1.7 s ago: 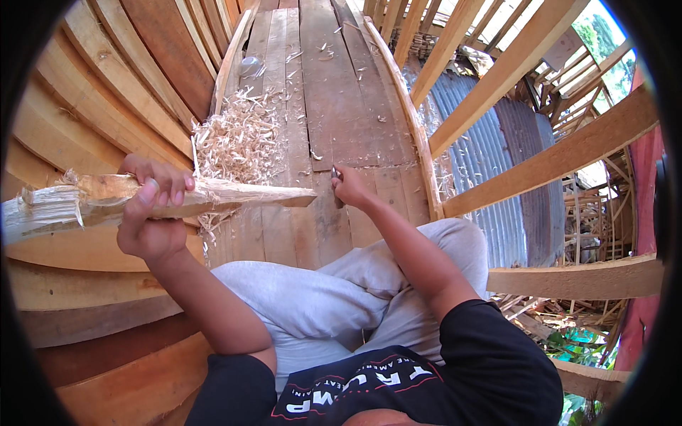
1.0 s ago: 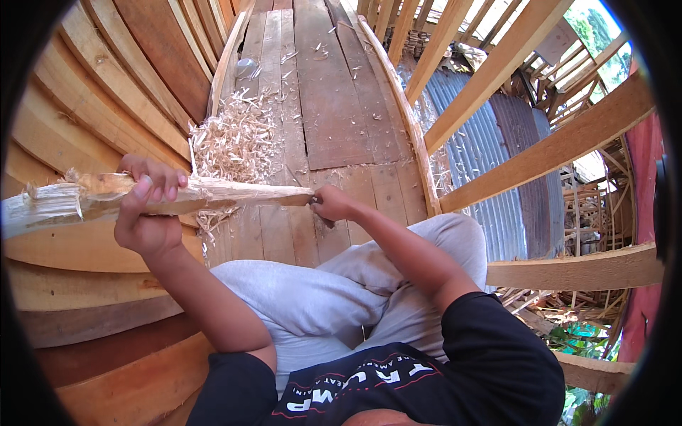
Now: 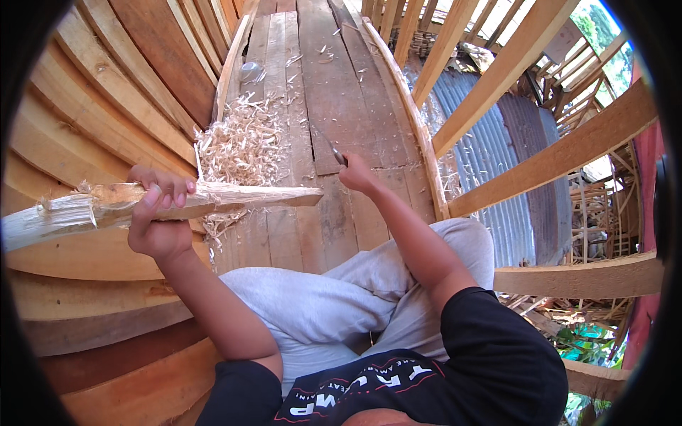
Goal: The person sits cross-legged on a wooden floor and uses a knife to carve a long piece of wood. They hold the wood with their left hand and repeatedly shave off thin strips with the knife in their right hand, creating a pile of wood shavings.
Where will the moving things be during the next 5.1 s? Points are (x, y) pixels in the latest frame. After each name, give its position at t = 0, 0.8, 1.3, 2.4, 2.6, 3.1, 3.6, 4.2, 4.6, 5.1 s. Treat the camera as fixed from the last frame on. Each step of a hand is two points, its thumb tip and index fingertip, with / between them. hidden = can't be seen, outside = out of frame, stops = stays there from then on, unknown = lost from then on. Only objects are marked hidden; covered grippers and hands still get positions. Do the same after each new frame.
long pale wooden stick: (133, 202) (144, 190) (154, 189) (177, 163) (181, 187) (190, 186) (193, 189) (198, 192) (199, 193) (192, 198)
carving knife: (334, 150) (332, 147) (322, 141) (327, 155) (297, 161) (297, 161) (303, 160) (310, 162) (307, 159) (281, 171)
left hand: (151, 193)/(150, 189) (173, 186)/(171, 179) (184, 185)/(180, 179) (225, 166)/(221, 128) (221, 158)/(210, 165) (217, 164)/(209, 170) (221, 166)/(214, 173) (230, 168)/(219, 169) (229, 168)/(222, 174) (222, 170)/(214, 177)
right hand: (343, 166)/(340, 160) (339, 159)/(336, 152) (329, 155)/(328, 157) (337, 158)/(337, 179) (325, 160)/(330, 181) (322, 161)/(323, 179) (327, 163)/(326, 179) (330, 162)/(329, 177) (331, 160)/(331, 178) (323, 162)/(325, 181)

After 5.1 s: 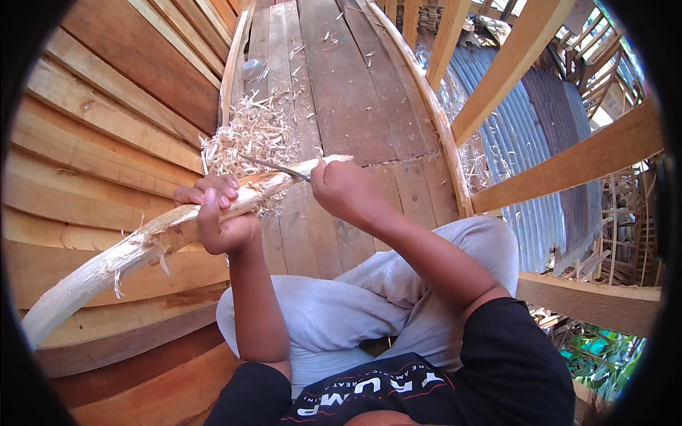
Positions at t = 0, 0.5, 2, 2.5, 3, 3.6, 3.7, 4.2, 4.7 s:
long pale wooden stick: (183, 223) (188, 216) (177, 214) (180, 215) (181, 220) (181, 217) (180, 218) (185, 221) (199, 211)
carving knife: (289, 171) (321, 152) (311, 155) (317, 153) (301, 162) (313, 156) (311, 157) (301, 163) (360, 156)
left hand: (210, 190)/(203, 197) (218, 187)/(208, 193) (201, 184)/(195, 192) (203, 186)/(196, 193) (205, 189)/(197, 196) (206, 184)/(197, 192) (206, 184)/(197, 191) (209, 189)/(200, 193) (231, 184)/(218, 187)
right hand: (332, 159)/(338, 178) (350, 150)/(353, 168) (334, 158)/(338, 175) (333, 159)/(339, 179) (335, 159)/(340, 177) (339, 159)/(343, 176) (341, 155)/(346, 173) (333, 162)/(340, 174) (366, 153)/(372, 164)

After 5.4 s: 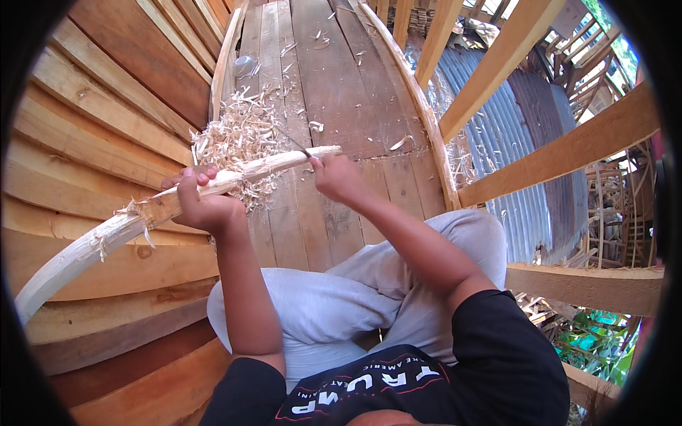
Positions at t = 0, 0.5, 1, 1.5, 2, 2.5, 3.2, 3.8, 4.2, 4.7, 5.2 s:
long pale wooden stick: (166, 203) (161, 207) (155, 201) (166, 211) (165, 206) (164, 211) (165, 205) (167, 208) (166, 222) (169, 217) (169, 212)
carving knife: (302, 149) (288, 153) (297, 145) (293, 150) (306, 144) (279, 156) (321, 145) (296, 145) (290, 158) (314, 151) (309, 147)
left hand: (188, 175)/(184, 183) (180, 172)/(183, 183) (185, 177)/(176, 168) (195, 182)/(191, 187) (193, 181)/(189, 184) (191, 185)/(185, 189) (191, 180)/(186, 183) (195, 191)/(188, 193) (202, 203)/(195, 206) (202, 202)/(195, 204) (200, 198)/(195, 201)
right hand: (317, 160)/(327, 173) (305, 166)/(318, 176) (317, 159)/(328, 171) (310, 164)/(322, 175) (313, 159)/(325, 171) (303, 166)/(317, 179) (331, 156)/(340, 170) (311, 159)/(326, 174) (313, 167)/(330, 179) (319, 158)/(335, 173) (318, 160)/(330, 173)

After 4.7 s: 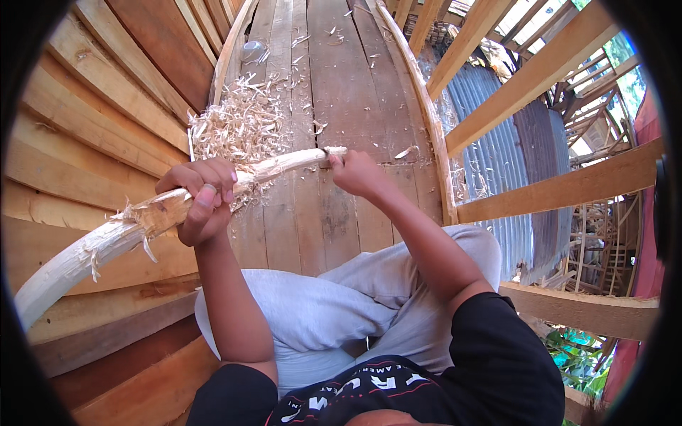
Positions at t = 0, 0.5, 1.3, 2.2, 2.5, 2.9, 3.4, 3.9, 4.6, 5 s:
carving knife: (322, 149) (317, 144) (311, 144) (322, 148) (305, 146) (316, 144) (306, 150) (305, 149) (341, 128) (332, 134)
right hand: (327, 158)/(340, 175) (325, 160)/(335, 174) (320, 160)/(334, 176) (328, 160)/(339, 172) (321, 164)/(332, 176) (329, 160)/(339, 171) (325, 160)/(336, 171) (326, 163)/(336, 175) (351, 140)/(359, 146) (339, 146)/(348, 160)

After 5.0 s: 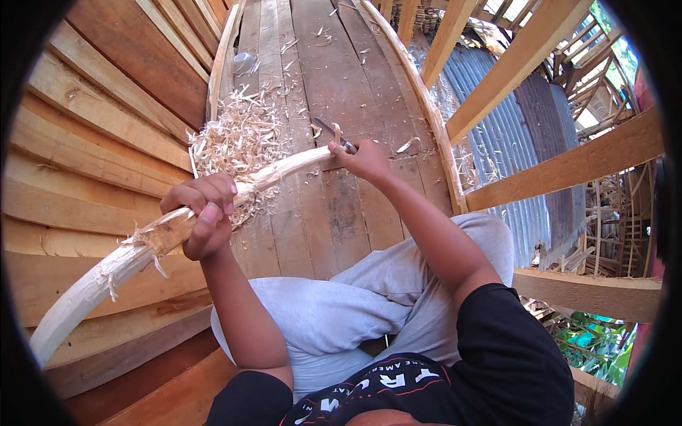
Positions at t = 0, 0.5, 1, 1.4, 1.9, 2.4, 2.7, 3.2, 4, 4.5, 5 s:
long pale wooden stick: (170, 229) (170, 230) (169, 228) (170, 226) (173, 236) (169, 226) (165, 201) (167, 222) (179, 224) (188, 228) (180, 230)
carving knife: (335, 134) (366, 117) (331, 114) (341, 144) (304, 157) (295, 168) (300, 158) (301, 160) (298, 160) (318, 154) (322, 153)
left hand: (211, 209)/(201, 210) (212, 212)/(202, 213) (212, 211)/(202, 213) (214, 211)/(203, 212) (221, 221)/(209, 219) (210, 212)/(199, 208) (209, 200)/(177, 136) (200, 209)/(200, 202) (211, 206)/(204, 202) (233, 204)/(222, 200) (220, 205)/(216, 203)
right hand: (343, 145)/(353, 158) (376, 126)/(370, 143) (344, 121)/(340, 136) (351, 145)/(359, 164) (335, 150)/(344, 169) (322, 159)/(334, 182) (326, 143)/(336, 172) (330, 156)/(336, 178) (325, 159)/(332, 182) (341, 151)/(346, 171) (348, 151)/(351, 168)

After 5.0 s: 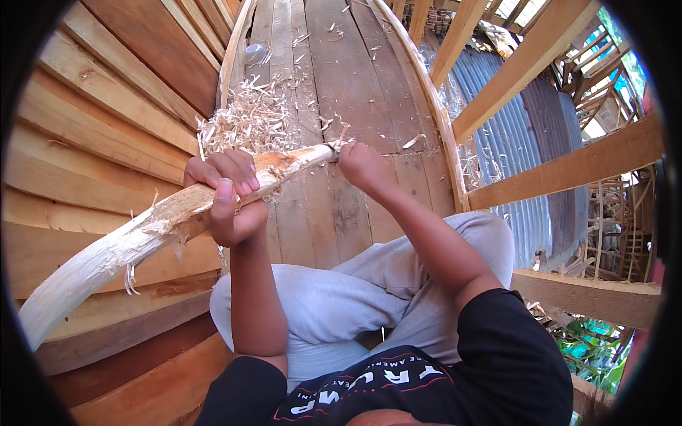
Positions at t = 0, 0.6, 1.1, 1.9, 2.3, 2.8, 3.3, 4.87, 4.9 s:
long pale wooden stick: (188, 207) (178, 205) (173, 201) (186, 190) (172, 194) (169, 200) (169, 198) (158, 202) (157, 203)
carving knife: (328, 146) (306, 151) (328, 144) (357, 144) (347, 158) (343, 159) (358, 155) (418, 117) (416, 119)
left hand: (229, 185)/(224, 183) (213, 185)/(207, 181) (203, 186)/(202, 184) (214, 181)/(210, 176) (201, 182)/(201, 179) (201, 183)/(199, 180) (202, 174)/(199, 176) (186, 196)/(184, 188) (186, 197)/(184, 188)
right hand: (354, 144)/(356, 161) (347, 146)/(349, 163) (351, 149)/(355, 165) (362, 146)/(366, 159) (360, 158)/(370, 169) (359, 160)/(366, 168) (376, 152)/(381, 157) (410, 134)/(422, 139) (410, 136)/(421, 140)

